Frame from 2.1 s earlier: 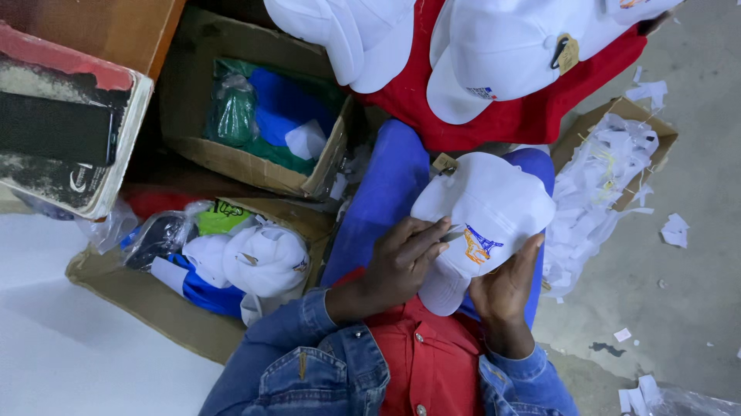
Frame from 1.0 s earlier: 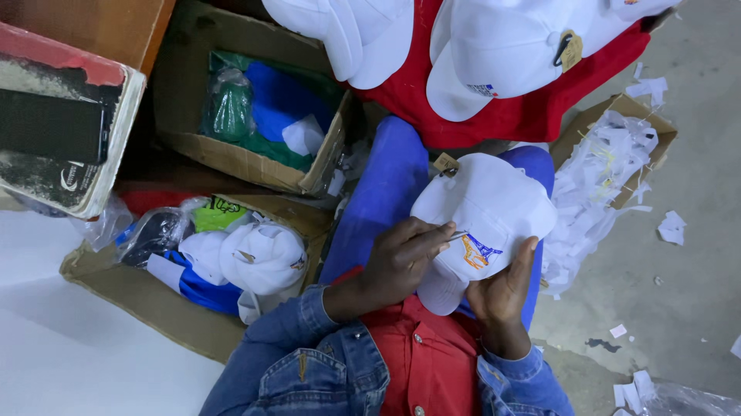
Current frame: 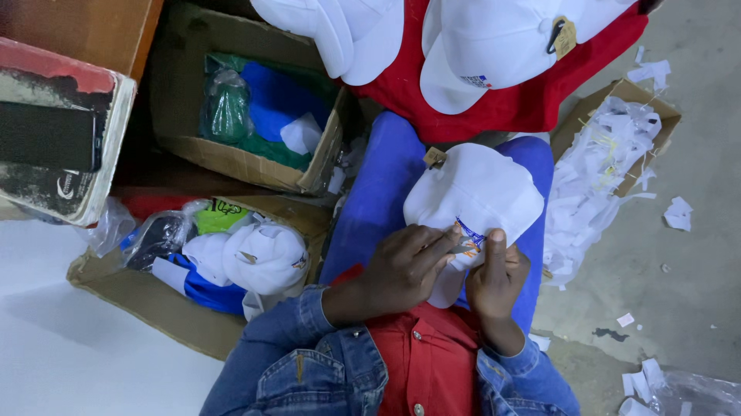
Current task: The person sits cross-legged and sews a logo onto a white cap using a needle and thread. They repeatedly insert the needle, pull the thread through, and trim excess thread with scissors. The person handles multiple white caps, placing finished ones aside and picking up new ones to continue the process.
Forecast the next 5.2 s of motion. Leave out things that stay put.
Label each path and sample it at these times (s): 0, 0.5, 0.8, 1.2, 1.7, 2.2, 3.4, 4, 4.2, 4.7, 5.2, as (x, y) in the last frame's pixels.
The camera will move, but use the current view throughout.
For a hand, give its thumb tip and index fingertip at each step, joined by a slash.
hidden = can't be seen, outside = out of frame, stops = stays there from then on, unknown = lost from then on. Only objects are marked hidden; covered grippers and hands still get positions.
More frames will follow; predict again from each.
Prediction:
white cap with embroidered logo: (475, 201) (472, 199) (470, 197) (469, 197) (470, 198) (470, 199) (472, 202) (473, 206) (460, 192) (455, 198) (450, 195)
pink thread snips: (456, 247) (456, 244) (454, 241) (451, 242) (452, 238) (457, 236) hidden hidden (437, 228) (441, 222) (422, 224)
left hand: (453, 254)/(464, 231) (456, 250)/(463, 226) (452, 249)/(458, 225) (446, 246)/(454, 231) (442, 242)/(455, 225) (440, 240)/(456, 226) (421, 214)/(425, 177) (421, 217)/(422, 193) (448, 241)/(455, 198) (437, 228)/(451, 209) (432, 224)/(438, 212)
right hand: (504, 243)/(481, 251) (500, 237)/(476, 244) (494, 226)/(475, 229) (482, 220)/(472, 220) (483, 224)/(482, 228) (484, 227)/(481, 231) (510, 218)/(482, 209) (543, 228)/(498, 203) (453, 227)/(470, 203) (466, 227)/(472, 212) (463, 217)/(474, 194)

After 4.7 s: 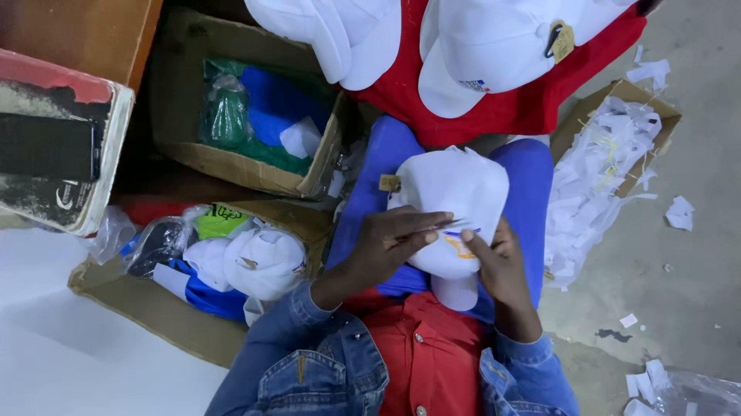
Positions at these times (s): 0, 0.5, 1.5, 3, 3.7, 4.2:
pink thread snips: (440, 228) (422, 230) (452, 214) (433, 190) (440, 224) (444, 223)
left hand: (436, 233)/(450, 215) (431, 230)/(438, 218) (443, 229)/(449, 225) (424, 206)/(427, 177) (435, 236)/(445, 209) (439, 234)/(449, 209)
right hand: (466, 231)/(472, 216) (463, 221)/(474, 198) (473, 215)/(461, 195) (484, 212)/(474, 191) (488, 213)/(479, 203) (482, 211)/(475, 205)

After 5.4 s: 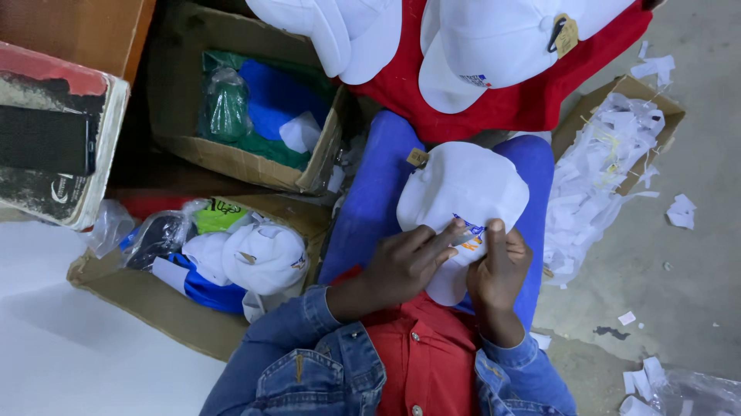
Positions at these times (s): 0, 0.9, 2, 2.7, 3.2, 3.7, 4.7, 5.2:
white cap with embroidered logo: (464, 199) (524, 157) (553, 174) (486, 189) (475, 194) stops
pink thread snips: (456, 240) (486, 226) (533, 238) (490, 244) (477, 253) stops
yellow lighter: hidden hidden hidden (461, 236) (444, 228) (448, 231) (445, 225) (438, 211)
left hand: (456, 253)/(464, 225) (487, 243)/(486, 210) (435, 254)/(441, 238) (467, 246)/(482, 213) (447, 207)/(448, 243) (451, 209)/(442, 250) (444, 203)/(441, 241) (436, 191)/(436, 230)
right hand: (499, 230)/(483, 235) (528, 229)/(511, 217) (571, 212)/(578, 207) (510, 209)/(505, 202) (492, 243)/(485, 239) (493, 234)/(483, 224) (491, 231)/(482, 218) (491, 226)/(486, 210)

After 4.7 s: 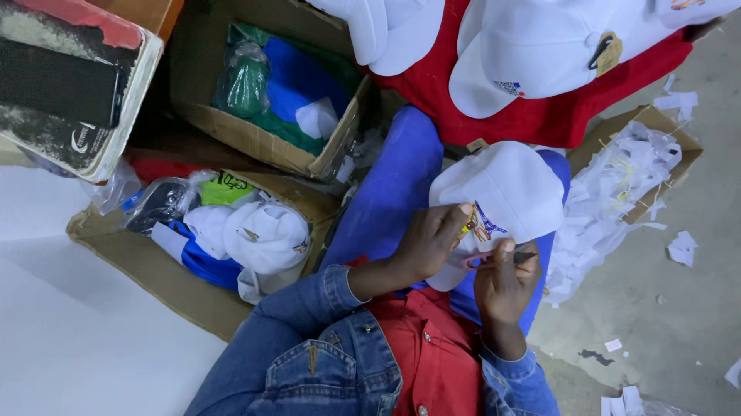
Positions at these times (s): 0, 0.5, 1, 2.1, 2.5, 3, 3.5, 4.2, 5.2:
white cap with embroidered logo: (498, 199) (500, 199) (500, 198) (544, 190) (537, 186) (525, 190) (489, 189) (475, 179) (480, 187)
pink thread snips: (491, 260) (492, 256) (493, 256) (536, 254) (529, 251) (526, 257) (504, 246) (464, 206) hidden
yellow lighter: (467, 226) (461, 212) (461, 213) hidden hidden hidden hidden hidden hidden
left hand: (470, 204)/(460, 242) (462, 191)/(456, 230) (463, 194)/(451, 233) (453, 244)/(446, 252) (447, 278)/(441, 259) (431, 270)/(426, 255) (490, 271)/(505, 252) (448, 213)/(469, 195) (459, 242)/(475, 221)
right hand: (511, 238)/(504, 225) (514, 233)/(511, 217) (518, 231)/(515, 212) (569, 238)/(577, 228) (561, 228)/(568, 214) (559, 223)/(555, 217) (523, 220)/(517, 212) (498, 214)/(502, 203) (510, 214)/(520, 214)

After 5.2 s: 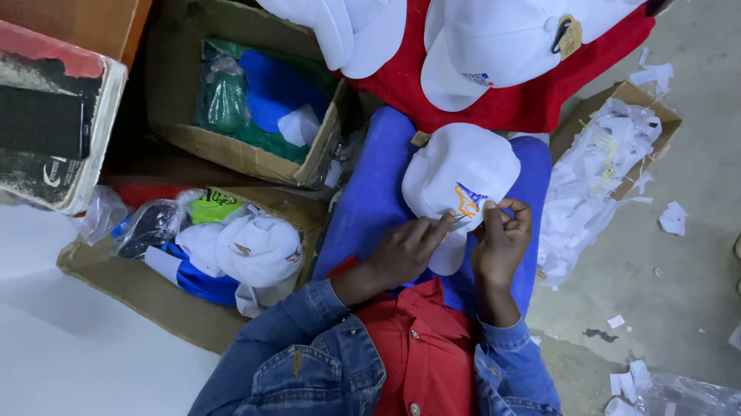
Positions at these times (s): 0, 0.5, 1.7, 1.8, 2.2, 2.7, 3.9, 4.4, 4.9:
white cap with embroidered logo: (462, 180) (460, 181) (461, 189) (464, 187) (469, 198) (440, 206) (228, 243) stops
pink thread snips: hidden hidden (440, 280) (434, 260) (414, 191) (389, 188) hidden hidden outside
white cap with embroidered logo: (310, 14) (310, 14) (310, 14) (310, 14) (310, 14) (310, 14) (310, 14) (300, 6) (284, 3)
left hand: (442, 238)/(456, 216) (441, 234)/(458, 215) (442, 304)/(459, 309) (452, 206)/(463, 205) (428, 193)/(440, 169) (405, 184)/(425, 164) (231, 225)/(232, 231) (279, 16)/(290, 33) outside
right hand: (492, 205)/(501, 204) (491, 207)/(501, 206) (497, 200)/(483, 194) (493, 201)/(481, 196) (487, 217)/(487, 194) (432, 247)/(432, 244) (457, 203)/(450, 198) (447, 201)/(442, 197) (451, 198)/(444, 196)

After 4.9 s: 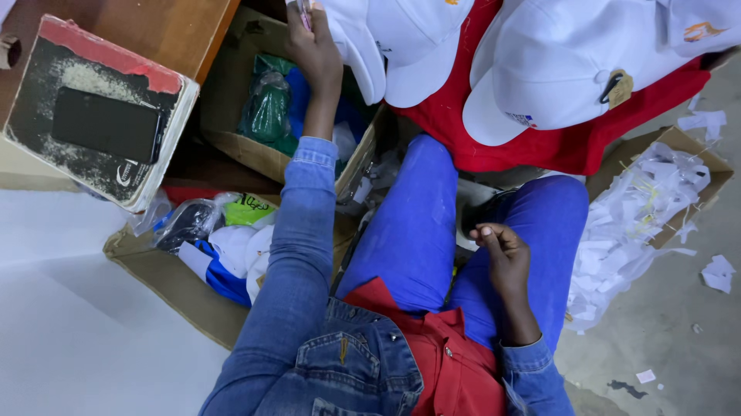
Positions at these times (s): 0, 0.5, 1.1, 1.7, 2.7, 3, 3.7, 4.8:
pink thread snips: (304, 12) outside outside outside (353, 83) (346, 91) (319, 98) (454, 263)
white cap with embroidered logo: (345, 32) (354, 15) (373, 11) outside (360, 80) (359, 85) (347, 88) (518, 234)
left hand: (314, 7)/(313, 8) outside outside/(410, 4) outside (373, 78)/(368, 81) (364, 81)/(361, 85) (340, 89)/(336, 93) (466, 261)/(481, 238)
right hand: (485, 229)/(478, 226) (452, 126)/(452, 116) (419, 69)/(448, 65) (447, 87)/(472, 43) (419, 94)/(441, 51) (426, 112)/(444, 87) (439, 112)/(434, 111) (539, 248)/(520, 236)

